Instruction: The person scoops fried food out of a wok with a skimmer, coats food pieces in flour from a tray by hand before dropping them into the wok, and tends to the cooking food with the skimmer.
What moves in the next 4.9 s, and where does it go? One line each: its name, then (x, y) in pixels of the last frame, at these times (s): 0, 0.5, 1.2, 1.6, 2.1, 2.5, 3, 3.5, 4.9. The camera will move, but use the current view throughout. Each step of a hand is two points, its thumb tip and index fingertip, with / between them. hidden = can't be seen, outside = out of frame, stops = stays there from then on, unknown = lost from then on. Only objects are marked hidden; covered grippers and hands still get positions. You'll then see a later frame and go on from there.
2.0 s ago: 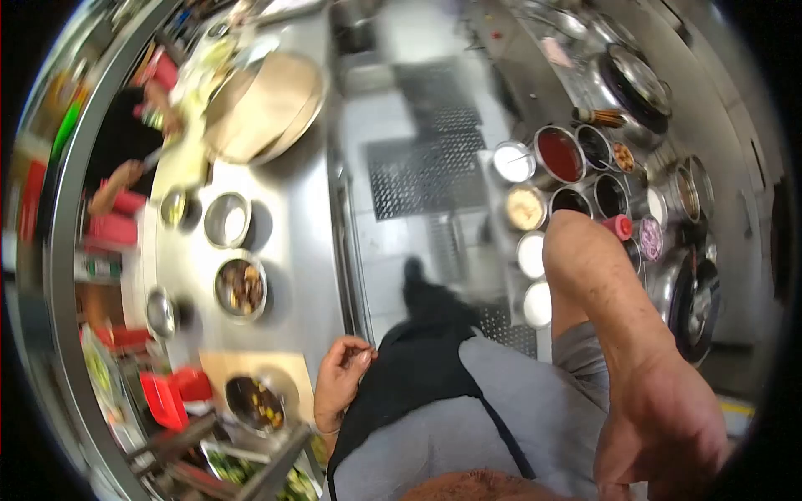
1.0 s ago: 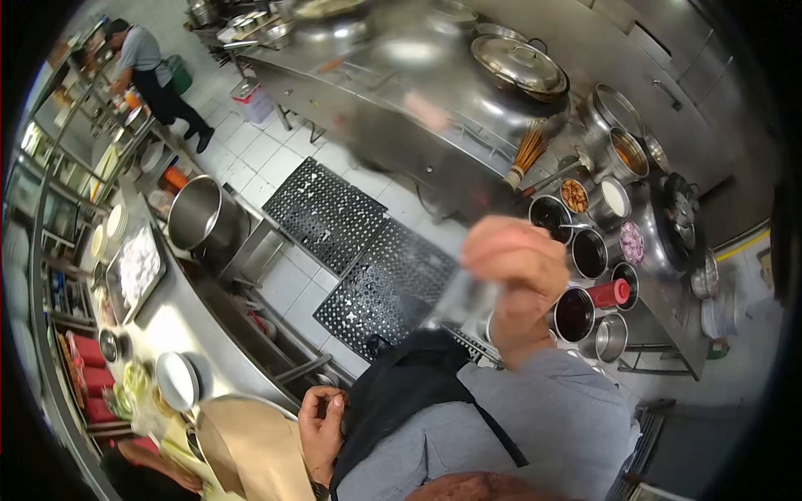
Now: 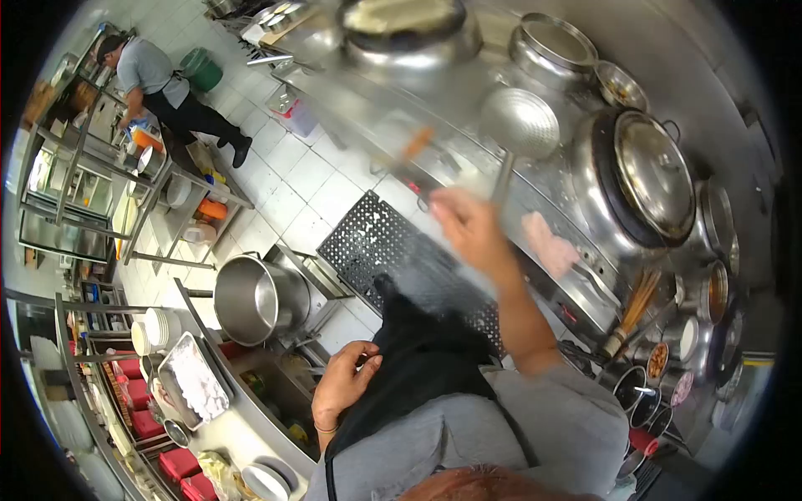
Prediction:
round fine-mesh strainer with flat metal handle: hidden (352, 14) outside outside outside outside outside outside outside
large perforated steel skimmer with tubular handle: (316, 44) (316, 44) (316, 44) (316, 44) (316, 44) (320, 49) (299, 30) outside outside
left hand: (378, 359)/(374, 350) (266, 235)/(263, 230) (269, 111)/(273, 112) outside (289, 38)/(288, 32) (279, 77)/(281, 73) (285, 64)/(289, 63) (322, 11)/(320, 14) (338, 6)/(332, 8)
right hand: (436, 208)/(437, 200) (358, 52)/(372, 34) (407, 45)/(416, 28) (410, 32)/(416, 23) (402, 16)/(405, 22) (374, 20)/(373, 23) (382, 33)/(382, 33) (384, 19)/(385, 18) (414, 2)/outside

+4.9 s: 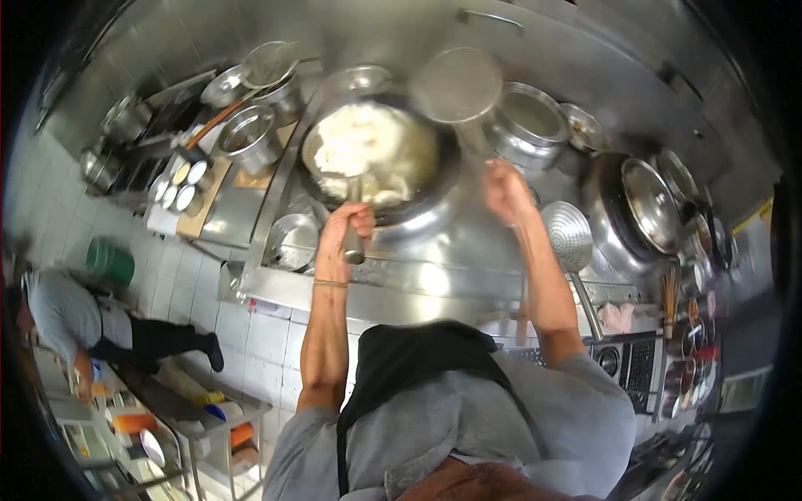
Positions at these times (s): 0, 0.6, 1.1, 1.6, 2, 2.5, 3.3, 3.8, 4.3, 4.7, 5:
round fine-mesh strainer with flat metal handle: (456, 85) (596, 118) (610, 98) (509, 126) (445, 124) (380, 163) (407, 144) (419, 108) (410, 85) (434, 110) (399, 150)
large perforated steel skimmer with tubular handle: (355, 140) (389, 129) (404, 136) (364, 123) (327, 116) (311, 126) (304, 143) (381, 127) (374, 135) (352, 127) (335, 116)
left hand: (364, 203)/(356, 212) (383, 205)/(398, 200) (378, 205)/(393, 209) (313, 196)/(331, 196) (304, 185)/(318, 184) (290, 203)/(300, 201) (309, 209)/(304, 215) (378, 181)/(371, 184) (356, 187)/(350, 191) (327, 179)/(320, 185) (308, 171)/(300, 178)
right hand: (489, 177)/(486, 162) (596, 144)/(598, 140) (573, 172)/(575, 163) (501, 237)/(497, 222) (468, 219)/(467, 208) (421, 243)/(420, 231) (440, 251)/(439, 236) (436, 231)/(436, 216) (464, 204)/(462, 184) (464, 216)/(466, 198) (429, 216)/(429, 204)

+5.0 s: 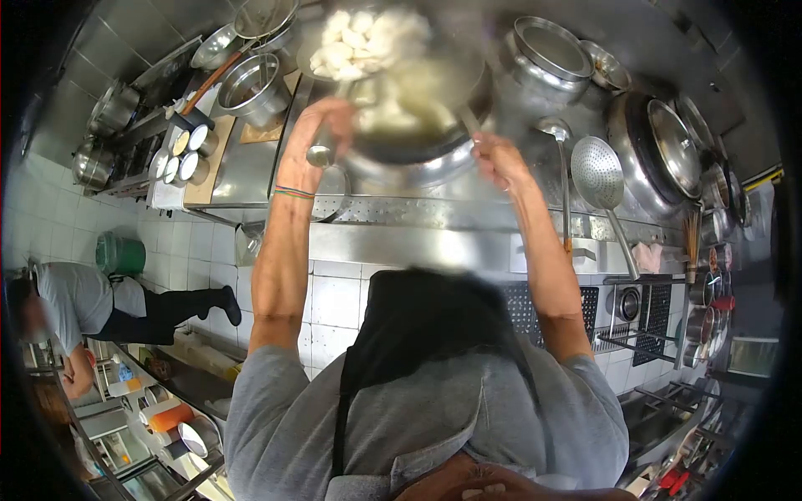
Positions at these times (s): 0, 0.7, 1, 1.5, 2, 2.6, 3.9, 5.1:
round fine-mesh strainer with flat metal handle: (439, 78) (482, 42) (456, 19) (458, 15) (500, 21) (457, 51) (388, 94) (626, 167)
large perforated steel skimmer with tubular handle: (363, 44) (367, 62) (405, 58) (416, 65) (377, 72) (289, 142) (309, 185) (311, 185)
left hand: (341, 104)/(332, 112) (364, 123)/(356, 130) (402, 107)/(394, 111) (404, 120)/(395, 125) (367, 138)/(359, 145) (287, 239)/(299, 231) (329, 256)/(332, 251) (368, 251)/(358, 243)
right hand: (478, 147)/(474, 135) (533, 157)/(527, 142) (526, 142)/(517, 127) (520, 142)/(517, 123) (541, 148)/(537, 130) (506, 156)/(501, 141) (469, 187)/(459, 174) (616, 254)/(616, 244)

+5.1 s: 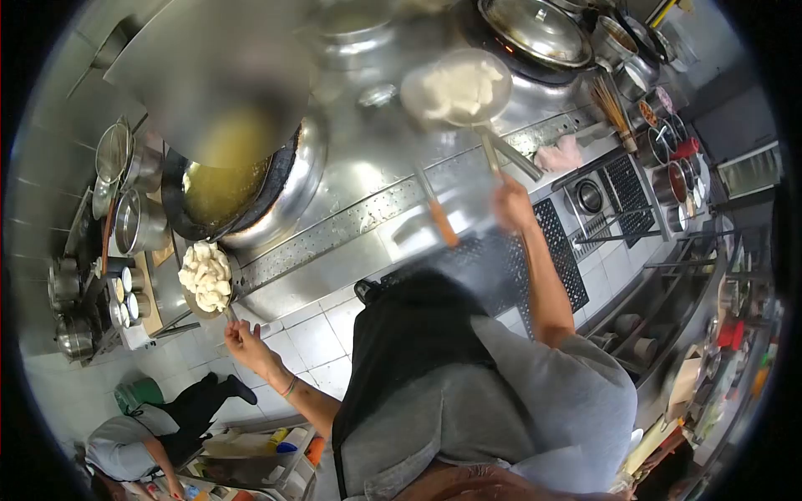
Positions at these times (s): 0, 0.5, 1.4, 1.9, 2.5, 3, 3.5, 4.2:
round fine-mesh strainer with flat metal handle: (457, 88) (471, 48) (197, 123) (180, 178) (176, 172) (411, 45) (458, 35) (197, 98)
left hand: (242, 325)/(234, 321) (247, 321)/(238, 316) (233, 330)/(230, 330) (223, 334)/(220, 333) (255, 328)/(250, 325) (341, 301)/(339, 301) (358, 337)/(356, 337) (368, 374)/(377, 378)
right hand: (497, 185)/(494, 173) (500, 147)/(499, 132) (273, 183)/(271, 163) (232, 214)/(229, 202) (258, 218)/(253, 204) (465, 163)/(465, 140) (500, 141)/(500, 125) (306, 137)/(293, 122)

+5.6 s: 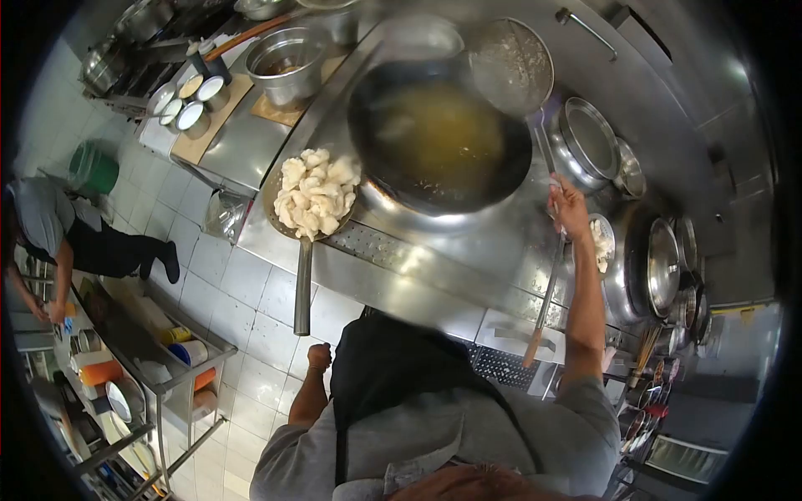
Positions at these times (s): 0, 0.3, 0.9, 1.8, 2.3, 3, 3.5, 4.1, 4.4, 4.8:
round fine-mesh strainer with flat metal handle: (508, 66) (484, 117) (446, 155) (542, 156) (497, 220) (550, 104) (497, 145) (521, 175) (565, 180) (693, 185)
left hand: (329, 344)/(329, 354) (322, 339)/(319, 343) (340, 352)/(341, 353) (374, 397)/(370, 399) (370, 389)/(369, 390) (369, 377)/(369, 384) (358, 363)/(359, 369) (356, 364)/(355, 365) (358, 365)/(353, 359) (371, 360)/(366, 359)
right hand: (554, 187)/(550, 178) (565, 201)/(556, 195) (540, 252)/(526, 244) (576, 206)/(569, 197) (555, 243)/(541, 236) (571, 197)/(567, 183) (554, 211)/(546, 208) (527, 253)/(513, 244) (517, 268)/(504, 258) (598, 239)/(590, 223)

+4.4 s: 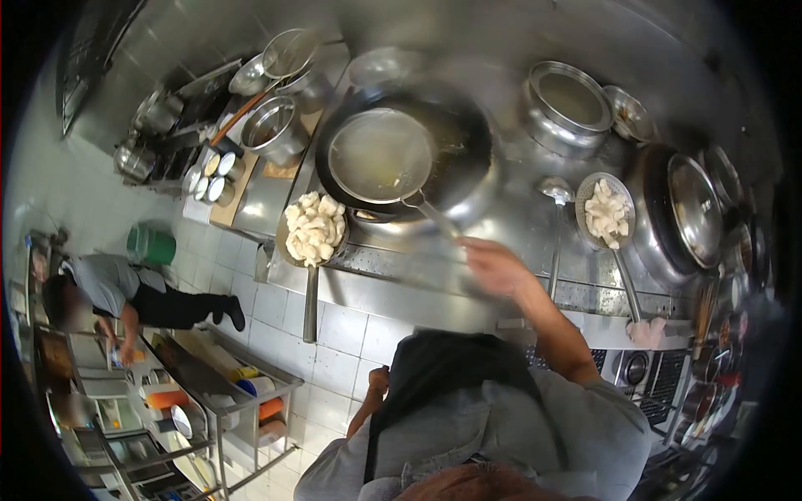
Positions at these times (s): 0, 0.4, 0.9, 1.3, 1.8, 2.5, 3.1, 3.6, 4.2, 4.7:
round fine-mesh strainer with flat metal handle: (381, 155) (492, 66) (643, 103) (627, 94) (571, 159) hidden hidden hidden (542, 186) (542, 186)
rectangular steel tray of flour-coated meat pieces: hidden hidden hidden hidden hidden outside outside outside outside (413, 366)
left hand: (391, 376)/(387, 371) (401, 368)/(397, 368) (420, 386)/(417, 389) (428, 425)/(426, 430) (422, 420)/(423, 426) (400, 448)/(409, 448) outside outside outside (415, 421)/(416, 415)
right hand: (470, 250)/(459, 244) (567, 196)/(555, 182) (651, 151)/(652, 148) (641, 173)/(642, 157) (560, 288)/(569, 272) (475, 301)/(492, 280) (391, 463)/(376, 459) outside/(394, 499) (391, 495)/(390, 492) (448, 331)/(442, 327)

